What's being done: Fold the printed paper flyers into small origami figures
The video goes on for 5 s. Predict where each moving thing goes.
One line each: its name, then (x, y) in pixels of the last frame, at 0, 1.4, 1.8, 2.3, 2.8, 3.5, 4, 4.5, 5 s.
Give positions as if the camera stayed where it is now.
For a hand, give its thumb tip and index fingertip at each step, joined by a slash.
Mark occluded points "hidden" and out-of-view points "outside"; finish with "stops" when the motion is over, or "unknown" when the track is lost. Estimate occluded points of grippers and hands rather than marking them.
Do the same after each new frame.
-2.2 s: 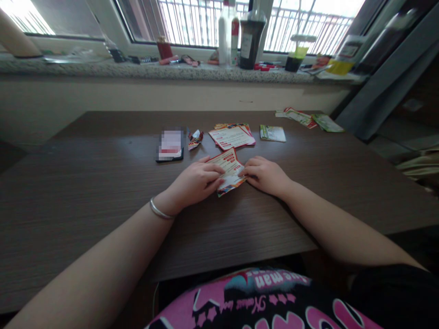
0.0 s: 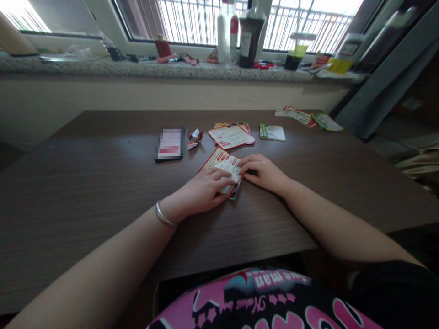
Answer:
left hand: (229, 195)/(238, 185) (229, 194)/(237, 183) (229, 196)/(238, 181) (231, 195)/(239, 181) (229, 198)/(238, 185) (230, 195)/(236, 177) (231, 194)/(229, 171) (235, 195)/(230, 170) (235, 194)/(225, 153)
right hand: (242, 176)/(240, 176) (243, 172)/(240, 171) (241, 170)/(239, 170) (240, 165)/(241, 162) (242, 166)/(245, 165) (244, 166)/(244, 162) (243, 167)/(248, 167) (241, 170)/(244, 167) (243, 169)/(243, 165)

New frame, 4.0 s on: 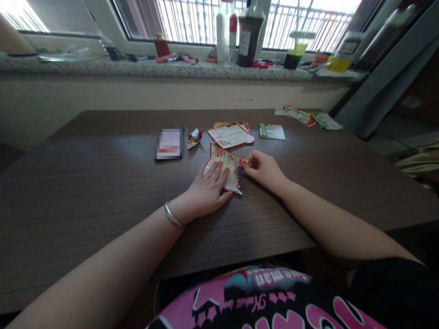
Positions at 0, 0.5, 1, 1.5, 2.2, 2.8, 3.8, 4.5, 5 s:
creased red and white printed flyer: (228, 168) (228, 168) (230, 169) (226, 171) (223, 167) (223, 169) (225, 168) (225, 162) (227, 159)
left hand: (231, 193)/(229, 171) (234, 194)/(230, 169) (234, 193)/(225, 152) (233, 187)/(224, 143) (231, 177)/(226, 159) (229, 173)/(228, 166) (230, 172)/(229, 169) (229, 170)/(229, 167) (231, 174)/(231, 175)
right hand: (242, 167)/(248, 167) (241, 169)/(243, 166) (243, 168)/(243, 164) (240, 171)/(239, 168) (235, 173)/(235, 168) (237, 171)/(236, 170) (238, 170)/(236, 170) (240, 169)/(238, 171) (238, 174)/(236, 175)

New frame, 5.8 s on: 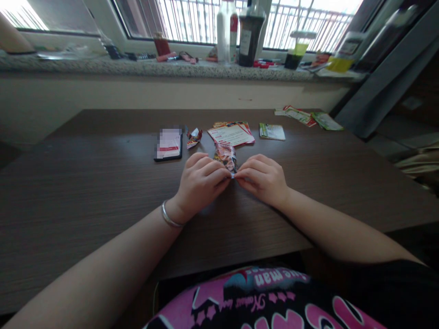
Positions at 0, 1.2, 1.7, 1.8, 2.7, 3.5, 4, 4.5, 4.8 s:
creased red and white printed flyer: (226, 157) (223, 159) (221, 158) (221, 158) (224, 157) (232, 168) (226, 165) (224, 167) (224, 168)
left hand: (231, 177)/(229, 178) (231, 179)/(225, 183) (230, 179)/(225, 184) (230, 179)/(224, 184) (228, 179)/(224, 182) (220, 179)/(225, 184) (213, 170)/(219, 167) (223, 182)/(222, 184) (223, 186)/(230, 184)
right hand: (238, 179)/(236, 179) (237, 175)/(236, 176) (235, 174)/(236, 174) (235, 173)/(237, 174) (242, 168)/(242, 169) (244, 167)/(239, 161) (239, 176)/(237, 177) (239, 182)/(238, 182) (242, 178)/(238, 179)

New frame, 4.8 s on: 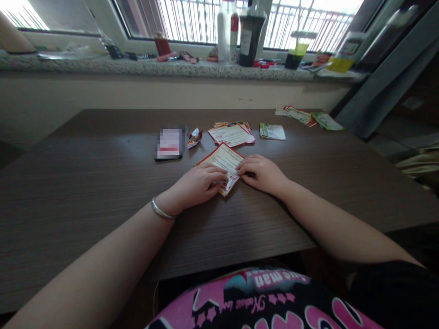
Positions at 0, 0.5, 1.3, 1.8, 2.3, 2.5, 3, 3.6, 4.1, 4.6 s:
left hand: (223, 185)/(230, 183) (225, 186)/(235, 181) (225, 194)/(238, 187) (225, 194)/(237, 186) (228, 190)/(237, 183) (228, 190)/(237, 182) (227, 190)/(236, 179) (228, 191)/(224, 154) (230, 194)/(222, 148) (230, 197)/(229, 148)
right hand: (242, 177)/(238, 178) (240, 173)/(238, 176) (242, 168)/(242, 167) (242, 165)/(245, 166) (241, 168)/(244, 170) (241, 169)/(242, 172) (241, 170)/(242, 164) (241, 170)/(243, 170) (242, 168)/(243, 168) (241, 168)/(237, 164)

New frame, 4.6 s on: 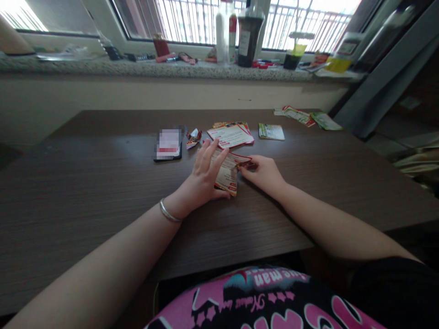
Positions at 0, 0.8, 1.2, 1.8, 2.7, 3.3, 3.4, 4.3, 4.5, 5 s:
left hand: (230, 197)/(228, 150) (229, 178)/(220, 141) (230, 174)/(222, 147) (231, 176)/(229, 170) (229, 174)/(231, 169) (229, 174)/(229, 169) (229, 174)/(229, 171) (228, 175)/(228, 175) (230, 176)/(230, 176) (230, 178)/(227, 182)
right hand: (240, 169)/(237, 165) (239, 170)/(234, 167) (236, 175)/(231, 166) (237, 172)/(232, 171) (238, 171)/(235, 170) (238, 171)/(236, 171) (239, 171)/(236, 171) (237, 173)/(237, 174) (236, 176)/(235, 177) (235, 179)/(234, 180)

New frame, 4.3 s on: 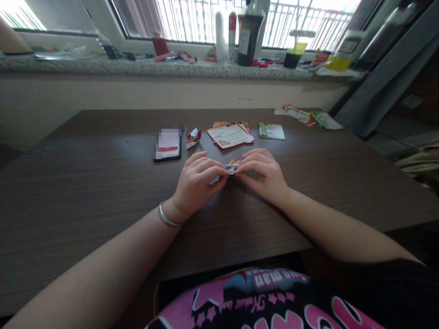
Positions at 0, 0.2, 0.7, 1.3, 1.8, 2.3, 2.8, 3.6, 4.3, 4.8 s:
left hand: (228, 176)/(228, 176) (230, 177)/(230, 177) (230, 179)/(227, 183) (230, 181)/(226, 186) (230, 180)/(226, 185) (220, 173)/(227, 174) (216, 174)/(226, 176) (218, 173)/(227, 175) (224, 186)/(229, 186) (228, 190)/(235, 187)
right hand: (237, 174)/(236, 175) (236, 177)/(235, 179) (235, 180)/(234, 181) (237, 175)/(238, 178) (238, 174)/(238, 176) (240, 173)/(241, 176) (241, 171)/(235, 154) (241, 173)/(236, 174) (244, 187)/(240, 184) (242, 180)/(239, 180)

